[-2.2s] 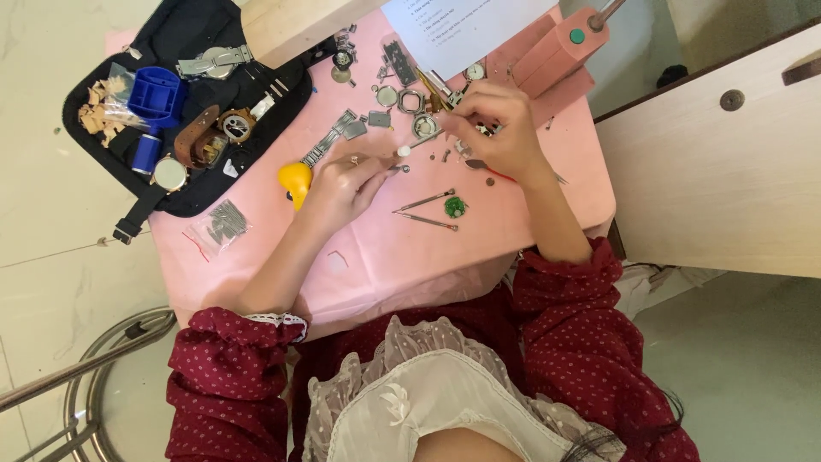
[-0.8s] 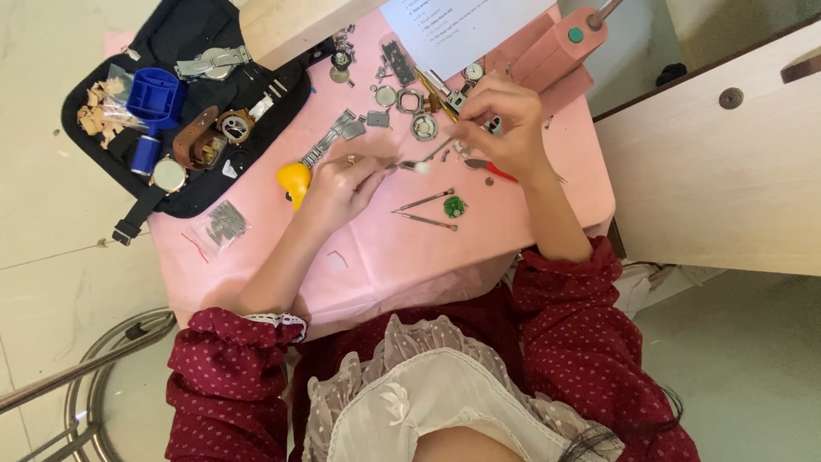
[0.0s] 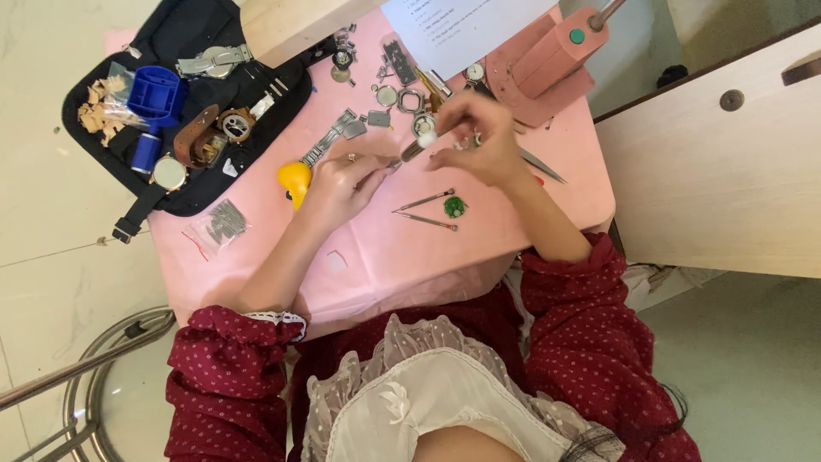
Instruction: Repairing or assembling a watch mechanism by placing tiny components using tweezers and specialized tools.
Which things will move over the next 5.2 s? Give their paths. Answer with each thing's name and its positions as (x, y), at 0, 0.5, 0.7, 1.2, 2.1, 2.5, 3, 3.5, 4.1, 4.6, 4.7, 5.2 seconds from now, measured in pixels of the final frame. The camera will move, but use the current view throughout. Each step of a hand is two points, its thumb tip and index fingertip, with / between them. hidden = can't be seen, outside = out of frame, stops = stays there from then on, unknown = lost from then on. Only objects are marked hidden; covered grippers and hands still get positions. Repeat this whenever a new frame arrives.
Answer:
small watchmaker's hammer with white tip: (434, 139) (417, 199) (418, 203) stops
left hand: (392, 166)/(392, 167) (383, 171)/(392, 166) (382, 172)/(391, 165) (381, 173)/(391, 163) (381, 168)/(391, 156) (381, 169)/(393, 156) (380, 171)/(393, 158) (380, 170)/(392, 158) (375, 174)/(388, 163) (380, 174)/(394, 158) (390, 175)/(397, 158) (389, 166)/(395, 166)
right hand: (417, 162)/(434, 126) (394, 160)/(397, 157) (394, 165)/(397, 162) (398, 164)/(398, 164) (402, 157)/(399, 157) (398, 163)/(397, 161) (398, 160)/(397, 160) (398, 164)/(396, 163) (397, 156)/(393, 160) (399, 153)/(393, 152) (398, 154)/(394, 154) (395, 160)/(390, 159)

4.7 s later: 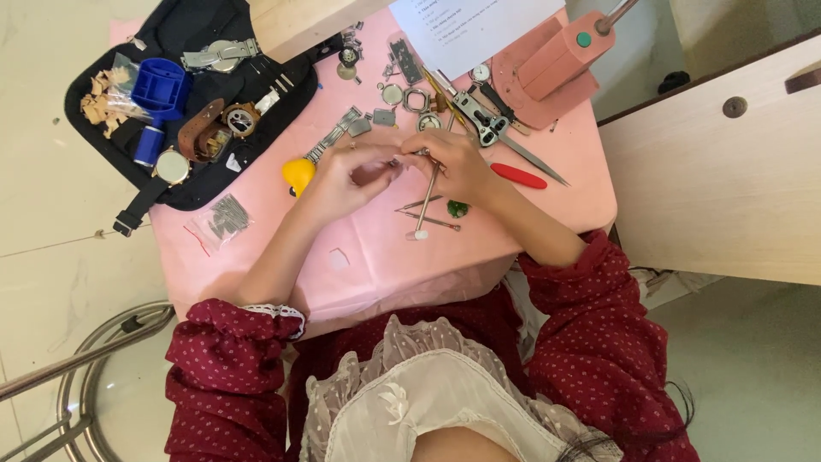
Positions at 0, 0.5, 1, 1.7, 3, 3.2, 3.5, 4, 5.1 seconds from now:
small watchmaker's hammer with white tip: (428, 196) (428, 202) (428, 199) (478, 154) (456, 137) (459, 135) (478, 127) (409, 174) (419, 181)
left hand: (395, 173)/(404, 156) (395, 164)/(401, 165) (394, 164)/(395, 170) (395, 162)/(402, 164) (394, 165)/(402, 158) (392, 164)/(402, 159) (394, 165)/(401, 158) (391, 163)/(399, 162) (386, 157)/(388, 154)
right hand: (404, 153)/(400, 152) (401, 158)/(396, 158) (401, 155)/(397, 157) (462, 157)/(462, 125) (461, 119)/(472, 133) (466, 116)/(479, 133) (479, 110)/(486, 123) (390, 154)/(392, 155) (399, 149)/(404, 148)

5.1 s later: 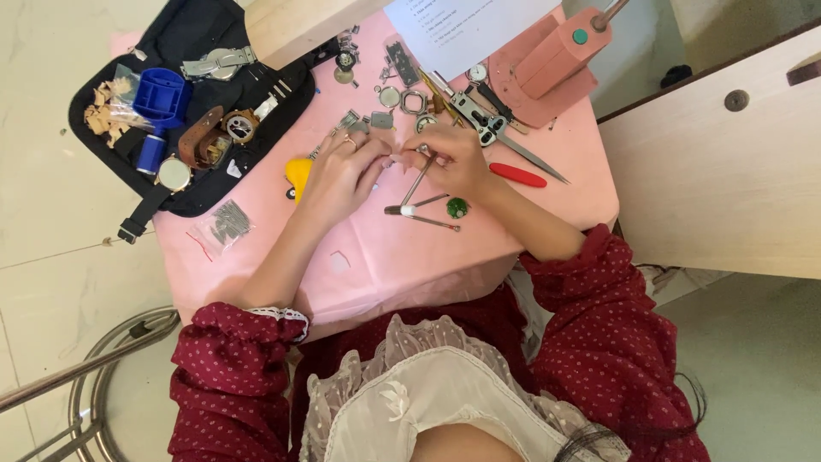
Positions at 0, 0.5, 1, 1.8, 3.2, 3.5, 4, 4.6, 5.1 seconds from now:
small watchmaker's hammer with white tip: (417, 184) (416, 201) (421, 194) (427, 193) (427, 187) (425, 189) (421, 194) (444, 144) (452, 120)
right hand: (397, 152)/(401, 150) (397, 166)/(401, 166) (395, 154)/(403, 157) (397, 148)/(407, 159) (403, 141)/(405, 157) (402, 141)/(406, 157) (400, 145)/(404, 162) (411, 139)/(422, 102) (447, 114)/(465, 126)

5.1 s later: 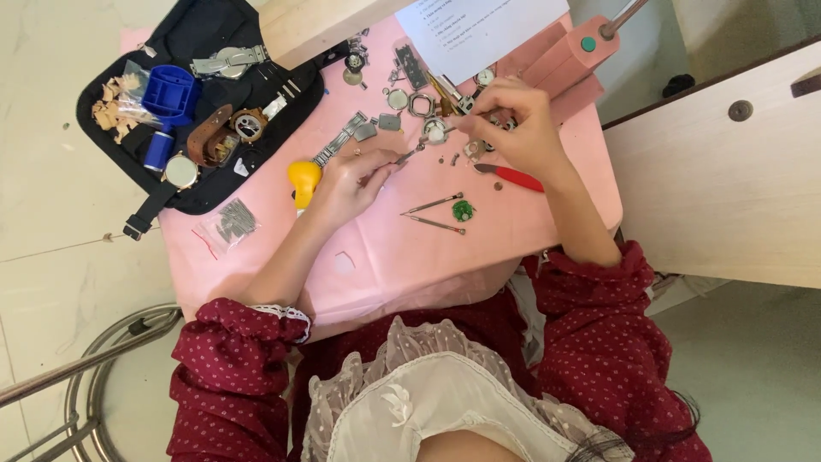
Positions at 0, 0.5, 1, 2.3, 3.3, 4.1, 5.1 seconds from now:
small watchmaker's hammer with white tip: (459, 123) (472, 115) (466, 124) (416, 176) (434, 159) (439, 168) (430, 204)
thin metal pin punch: (410, 153) (411, 154) (413, 155) hidden (403, 158) (408, 153) (397, 162)
left hand: (391, 165)/(397, 160) (390, 166)/(398, 161) (389, 167)/(398, 163) (390, 166)/(396, 163) (387, 173)/(379, 160) (386, 170)/(394, 165) (380, 171)/(389, 157)
right hand: (455, 117)/(473, 129) (469, 114)/(473, 134) (465, 115)/(472, 123) (396, 155)/(398, 152) (410, 129)/(410, 152) (418, 124)/(417, 143) (404, 164)/(403, 163)

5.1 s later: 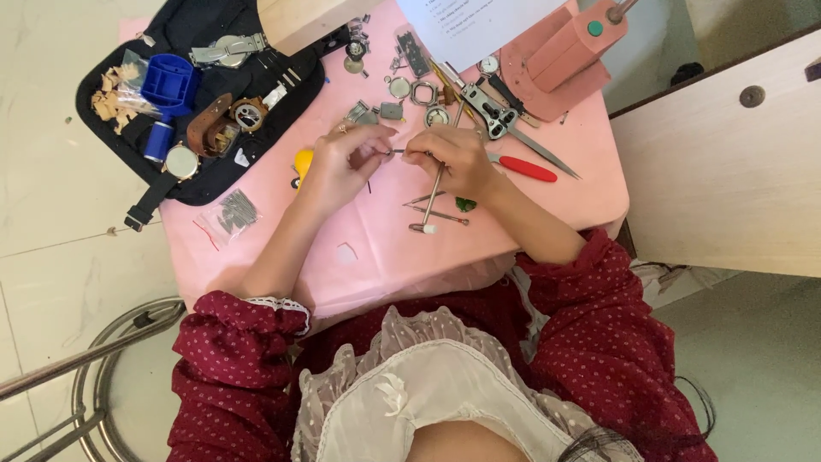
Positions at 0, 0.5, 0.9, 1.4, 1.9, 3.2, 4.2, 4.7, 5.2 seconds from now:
small watchmaker's hammer with white tip: (434, 194) (434, 190) (434, 185) (432, 193) (435, 188) (444, 167) (444, 170) (440, 183) (441, 187)
right hand: (406, 153)/(405, 153) (406, 143)/(405, 149) (408, 136)/(407, 144) (404, 141)/(405, 150) (406, 138)/(406, 149) (412, 125)/(410, 145) (414, 126)/(410, 145) (406, 135)/(410, 148) (409, 136)/(412, 151)

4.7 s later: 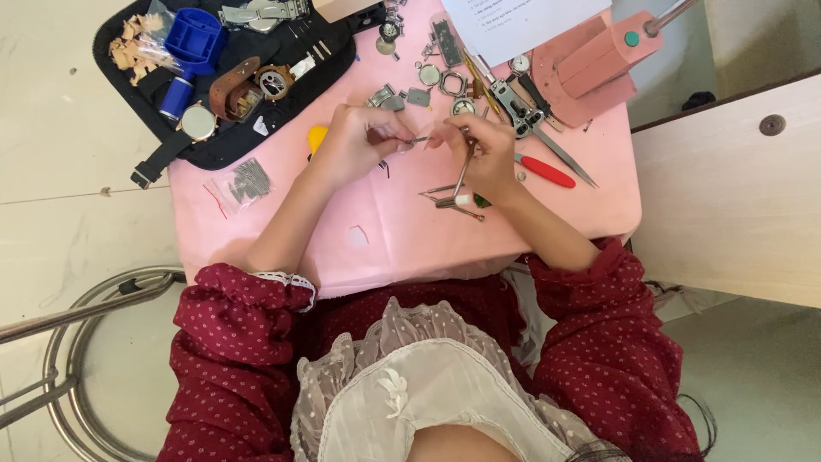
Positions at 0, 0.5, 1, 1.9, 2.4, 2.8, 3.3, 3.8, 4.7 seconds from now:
small watchmaker's hammer with white tip: (463, 173) (464, 177) (459, 180) (451, 192) (449, 191) (455, 177) (426, 178) (421, 180) (453, 145)
thin metal pin punch: (421, 139) (423, 138) (420, 140) (416, 142) (414, 143) (413, 141) hidden hidden (431, 123)
left hand: (403, 149)/(410, 139) (404, 150)/(411, 142) (404, 149)/(412, 141) (404, 150)/(412, 140) (403, 150)/(413, 142) (401, 150)/(409, 143) (397, 151)/(406, 142) (402, 152)/(414, 126) (419, 141)/(405, 140)
right hand: (436, 119)/(436, 133) (438, 120)/(439, 137) (433, 124)/(433, 141) (427, 138)/(430, 146) (425, 139)/(426, 146) (430, 123)/(429, 139) (411, 121)/(414, 139) (404, 129)/(410, 137) (442, 95)/(441, 120)

